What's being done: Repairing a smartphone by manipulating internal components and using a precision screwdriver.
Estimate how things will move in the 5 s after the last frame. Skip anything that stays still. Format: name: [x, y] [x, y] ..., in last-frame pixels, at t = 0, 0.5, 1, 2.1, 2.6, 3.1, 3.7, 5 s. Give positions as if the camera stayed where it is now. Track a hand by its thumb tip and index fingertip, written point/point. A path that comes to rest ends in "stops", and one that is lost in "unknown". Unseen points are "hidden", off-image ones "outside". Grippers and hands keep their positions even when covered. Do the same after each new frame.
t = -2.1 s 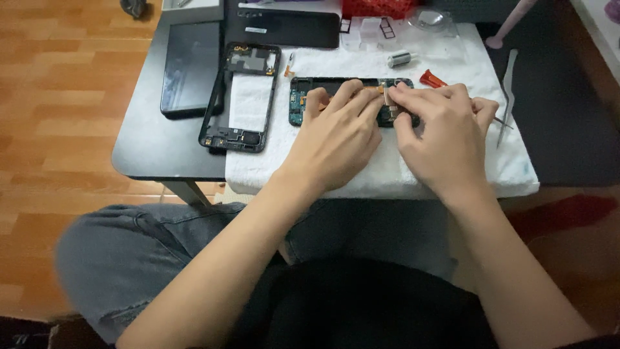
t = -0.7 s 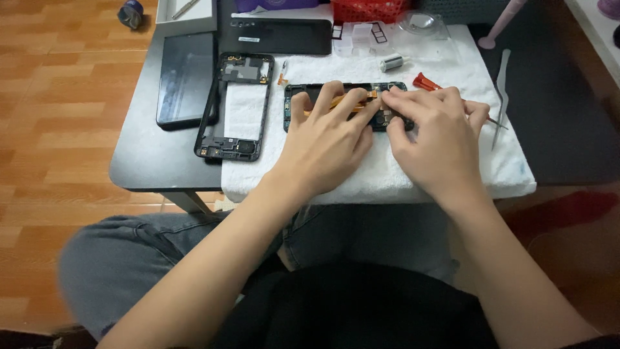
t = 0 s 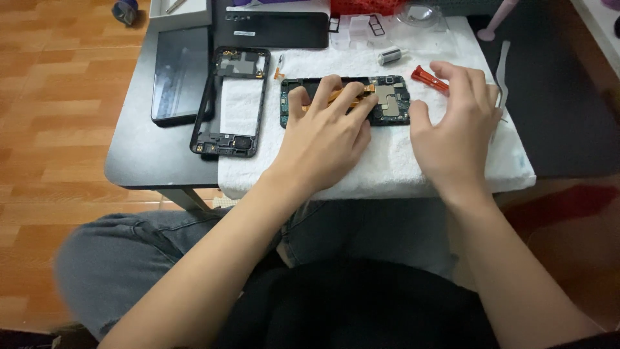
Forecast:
orange flex ribbon cable: [335, 96] [336, 96] [334, 96] [333, 97] [332, 97] [346, 99] [367, 94] [371, 91]
left hand: [366, 122]/[373, 96] [363, 125]/[373, 95] [366, 122]/[373, 95] [366, 123]/[374, 97] [365, 123]/[372, 96] [357, 117]/[370, 84] [359, 97]/[366, 85] [362, 99]/[368, 94]
right hand: [421, 102]/[430, 69] [445, 108]/[421, 83] [449, 108]/[419, 88] [448, 109]/[415, 88] [453, 100]/[423, 80] [455, 103]/[425, 80] [450, 104]/[418, 82] [446, 102]/[416, 84]

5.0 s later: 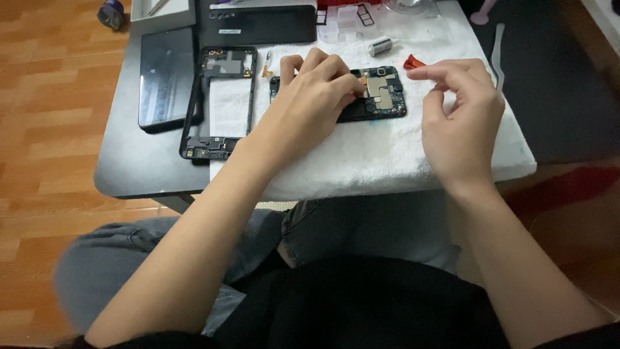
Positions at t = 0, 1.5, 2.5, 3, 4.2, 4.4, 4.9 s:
left hand: [354, 94]/[360, 89] [358, 96]/[365, 90] [336, 97]/[366, 91] [330, 96]/[362, 97] [357, 95]/[366, 92] stops
right hand: [440, 93]/[407, 76] [430, 93]/[406, 77] [432, 92]/[408, 77] [427, 92]/[404, 77] [394, 103]/[384, 84] stops

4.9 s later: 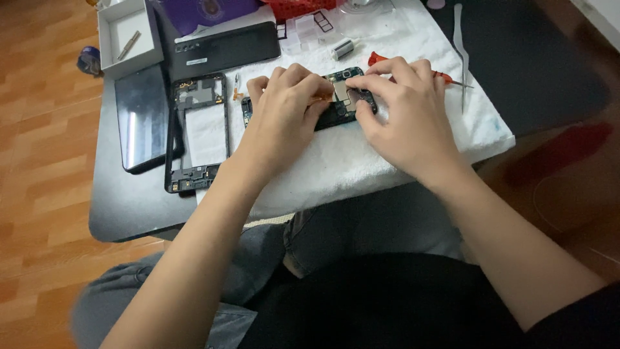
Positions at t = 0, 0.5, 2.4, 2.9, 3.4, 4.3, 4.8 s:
orange flex ribbon cable: [323, 96] [327, 88] [321, 88] [317, 88] [313, 90] [304, 83] [303, 83]
left hand: [322, 100]/[331, 96] [322, 102]/[333, 105] [316, 104]/[319, 106] [314, 104]/[318, 106] [310, 103]/[316, 104] [305, 102]/[311, 100] [301, 102]/[308, 102]

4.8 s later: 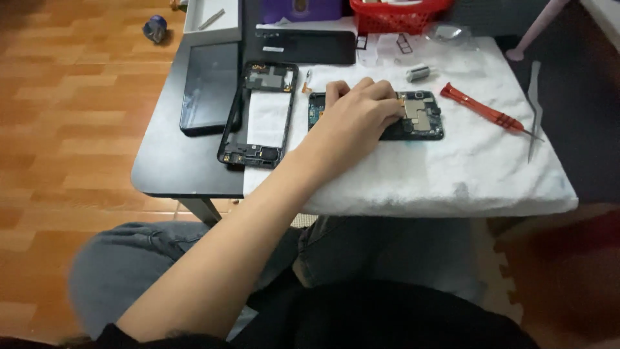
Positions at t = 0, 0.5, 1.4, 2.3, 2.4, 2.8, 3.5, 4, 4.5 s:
right hand: [501, 32]/[496, 34] [476, 71]/[466, 71] [419, 138]/[416, 98] [417, 139]/[415, 101] [418, 139]/[414, 101] [417, 140]/[414, 100] [418, 141]/[414, 106] stops

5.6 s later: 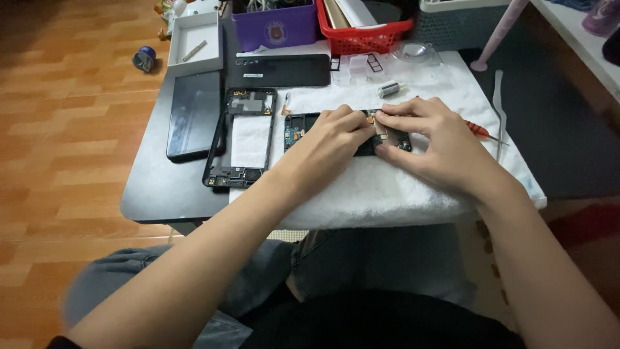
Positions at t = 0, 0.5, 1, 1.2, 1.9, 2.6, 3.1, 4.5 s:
orange flex ribbon cable: [370, 119] hidden hidden hidden [372, 121] [365, 127] [360, 132] [335, 139]
left hand: [353, 140]/[373, 136] [353, 138]/[368, 139] [360, 141]/[369, 140] [354, 137]/[368, 139] [353, 140]/[376, 136] [373, 132]/[378, 135] [362, 108]/[380, 82] [380, 130]/[359, 114]

